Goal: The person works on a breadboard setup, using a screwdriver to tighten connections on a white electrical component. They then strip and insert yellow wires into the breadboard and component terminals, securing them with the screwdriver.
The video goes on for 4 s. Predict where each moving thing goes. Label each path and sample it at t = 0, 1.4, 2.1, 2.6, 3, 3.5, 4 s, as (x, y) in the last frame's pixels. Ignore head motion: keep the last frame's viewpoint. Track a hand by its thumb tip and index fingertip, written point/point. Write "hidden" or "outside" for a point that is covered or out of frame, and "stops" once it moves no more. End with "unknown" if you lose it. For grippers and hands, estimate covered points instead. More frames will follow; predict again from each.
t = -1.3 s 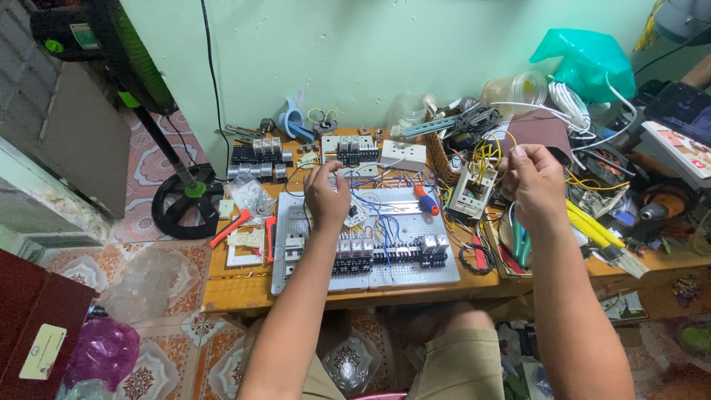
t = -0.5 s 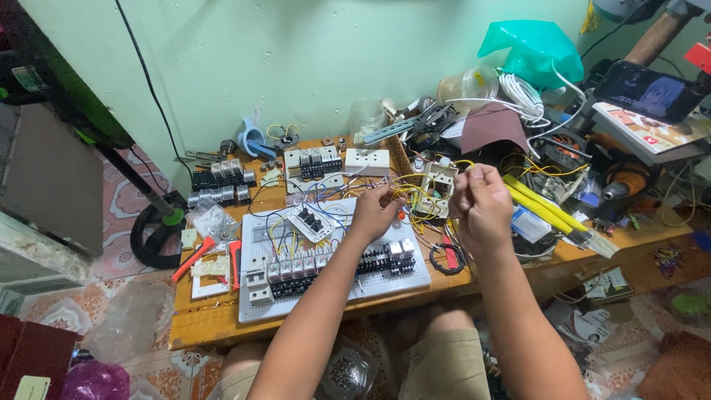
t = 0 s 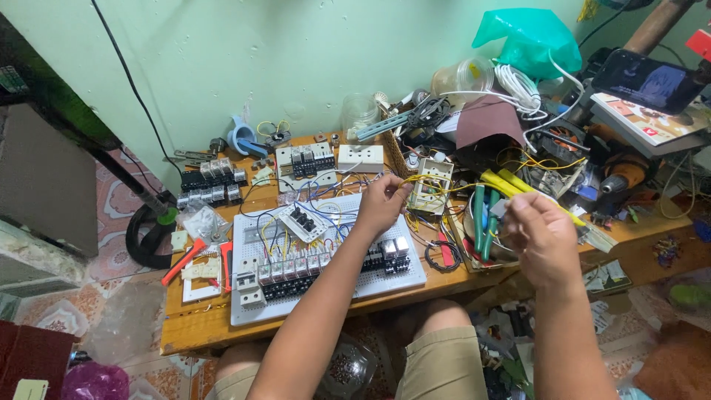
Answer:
yellow wire: (435, 189) (514, 265) (426, 288) (390, 341) (345, 324) (359, 336) (367, 340)
left hand: (410, 185)/(407, 190) (412, 196)/(408, 187) (416, 263)/(419, 254) (393, 319)/(400, 308) (322, 300)/(328, 294) (336, 310)/(338, 304) (344, 315)/(344, 310)
right hand: (514, 201)/(512, 212) (588, 212)/(575, 226) (552, 276)/(540, 278) (418, 316)/(410, 310) (401, 344)/(390, 269) (384, 352)/(373, 319) (386, 360)/(377, 322)

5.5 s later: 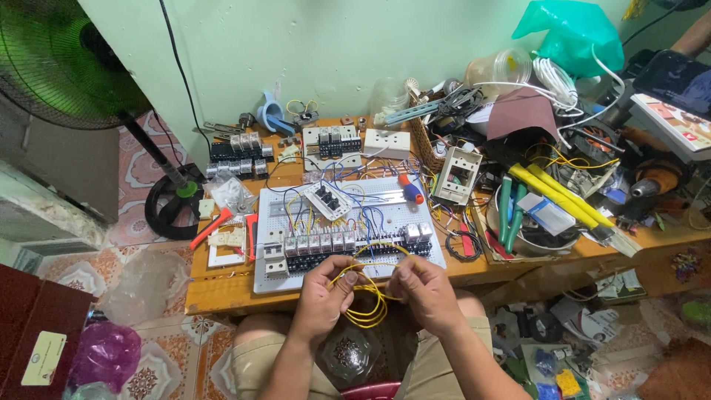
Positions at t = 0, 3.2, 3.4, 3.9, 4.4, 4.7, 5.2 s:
yellow wire: (367, 298) (495, 357) (473, 336) (436, 291) (366, 178) (341, 172) (338, 176)
left hand: (357, 275)/(361, 266) (378, 343)/(372, 335) (405, 348)/(406, 320) (373, 274)/(384, 271) (350, 169)/(353, 167) (326, 173)/(326, 167) (323, 176)/(327, 172)
right hand: (399, 272)/(398, 285) (636, 263)/(634, 259) (534, 292)/(539, 275) (462, 282)/(455, 270) (378, 190)/(369, 181) (352, 189)/(349, 177) (350, 197)/(348, 183)

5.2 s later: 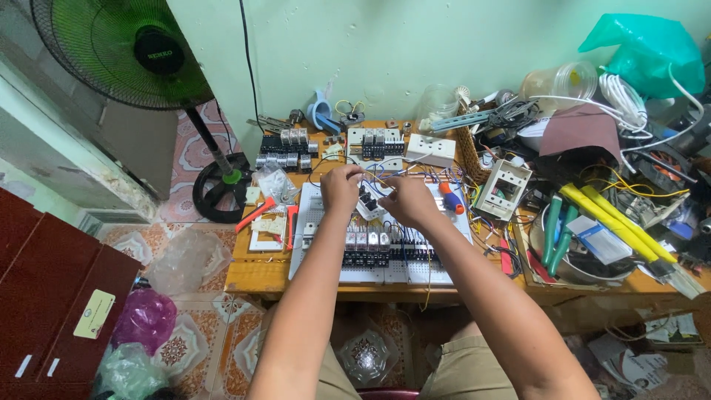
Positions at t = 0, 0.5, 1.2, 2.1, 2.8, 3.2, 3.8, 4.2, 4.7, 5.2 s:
yellow wire: (375, 178) (376, 174) (394, 174) (438, 169) (434, 299) (431, 299) (428, 297) (416, 312) (393, 338) (397, 332)
red-handled pliers: (273, 220) (273, 220) (273, 220) (273, 220) (273, 220) (273, 220) (273, 220) (273, 220) (267, 225) (264, 209)
white rectangular plastic frame: (268, 233) (268, 233) (268, 233) (268, 233) (268, 233) (268, 233) (268, 233) (268, 233) (268, 233) (249, 230)
white panel with black switches: (370, 201) (373, 203) (373, 203) (368, 198) hidden hidden hidden hidden (344, 196) (344, 196)
left hand: (360, 177)/(364, 173) (365, 184)/(369, 176) (364, 180)/(370, 176) (353, 183)/(357, 179) (392, 190)/(399, 188) (396, 195)/(399, 199) (394, 192)/(396, 191) (391, 188)/(387, 190) (395, 195)/(396, 194) (397, 192)/(399, 191)
right hand: (385, 200)/(384, 185) (385, 182)/(382, 175) (406, 175)/(405, 176) (458, 164)/(459, 165) (392, 197)/(396, 198) (399, 200)/(400, 191) (400, 196)/(398, 193) (338, 188)/(334, 179) (240, 231)/(245, 216) (238, 190)/(249, 194)

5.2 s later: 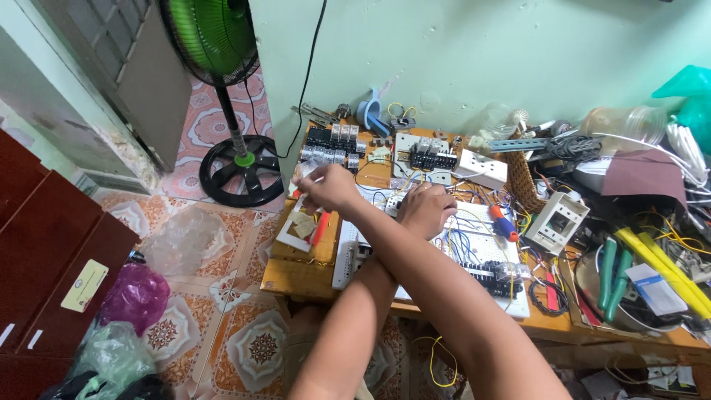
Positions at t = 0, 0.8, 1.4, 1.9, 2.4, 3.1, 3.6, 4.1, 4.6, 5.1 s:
yellow wire: (439, 356) (430, 347) (473, 324) (469, 334) (479, 324) (481, 314) (481, 316) (437, 255) (431, 288) (481, 354)
red-handled pliers: (313, 206) (480, 169) (519, 247) (488, 254) (481, 236) (469, 225) (467, 228) (475, 227) (502, 212) (509, 237)
left hand: (454, 208)/(455, 208) (455, 200)/(455, 197) (459, 203)/(456, 202) (458, 201)/(456, 203) (457, 199)/(456, 201) (455, 203)/(454, 201) (456, 202)/(455, 202) (451, 199)/(454, 197) (453, 188)/(454, 190) (465, 258)/(481, 259)
right hand: (297, 182)/(303, 188) (498, 204)/(498, 165) (514, 274)/(527, 226) (481, 263)/(489, 208) (477, 246)/(491, 182) (464, 239)/(471, 189) (458, 237)/(458, 224) (465, 232)/(454, 209) (487, 225)/(492, 187) (471, 244)/(474, 224)

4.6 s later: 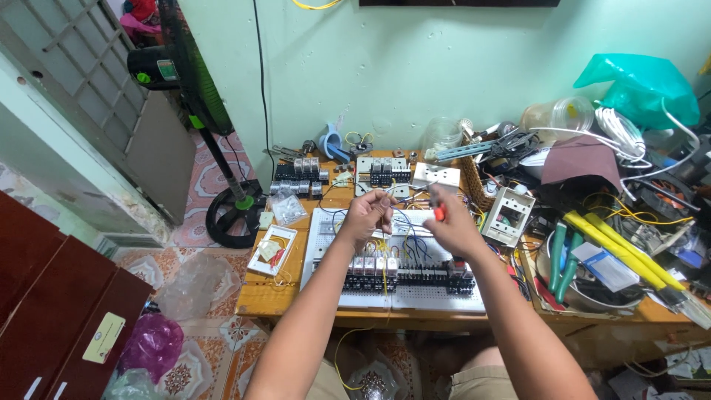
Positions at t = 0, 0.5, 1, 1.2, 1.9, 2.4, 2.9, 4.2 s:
yellow wire: (384, 289) (363, 321) (393, 334) (369, 329) (363, 344) (375, 386) (370, 375) (360, 337)
red-handled pliers: (439, 211) (461, 234) (453, 240) stops
left hand: (390, 196)/(393, 199) (343, 245)/(360, 245) (385, 342)/(397, 333) (383, 355)/(392, 343) (376, 356)/(382, 346) (375, 346)/(384, 349) (361, 338)/(371, 331) (326, 304)/(321, 298)
right hand: (424, 225)/(426, 191) (425, 246)/(429, 228) (394, 305)/(388, 303) (385, 329)/(383, 328) (382, 349)/(367, 345) (391, 344)/(378, 340) (388, 353)/(376, 331) (385, 362)/(379, 371)

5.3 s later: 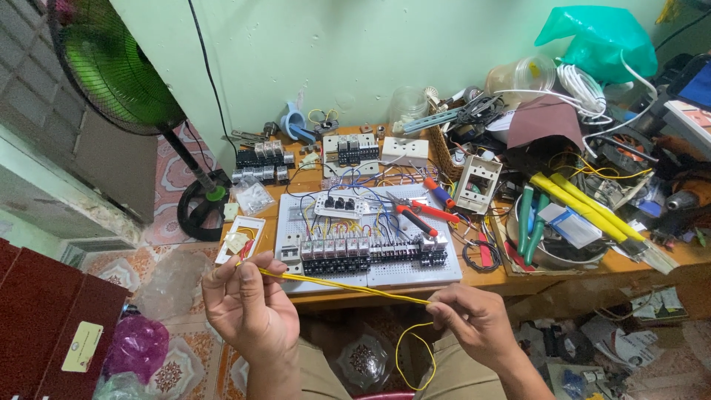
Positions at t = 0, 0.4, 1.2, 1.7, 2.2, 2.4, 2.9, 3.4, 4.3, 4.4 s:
yellow wire: (367, 291) (379, 287) (382, 286) (387, 278) (377, 281) (378, 281) (374, 282) (379, 287) (376, 293) (374, 293)
red-handled pliers: (418, 214) (418, 214) (423, 216) (425, 217) (430, 188) (431, 166) (396, 212) (383, 217) stops
left hand: (247, 267)/(237, 262) (231, 264)/(220, 261) (366, 204)/(374, 199) (362, 197)/(367, 193) (362, 196)/(363, 195) (361, 195)/(364, 196) (346, 189)/(355, 192) (350, 189)/(360, 191) (349, 188)/(356, 189) (354, 191)/(360, 195)
right hand: (430, 305)/(430, 310) (448, 299)/(449, 295) (375, 202)/(380, 204) (398, 215)/(408, 192) (414, 207)/(421, 196) (429, 182)/(425, 158) (403, 218)/(382, 179) (367, 213)/(363, 172) (366, 215)/(352, 201) (370, 221)/(348, 201)

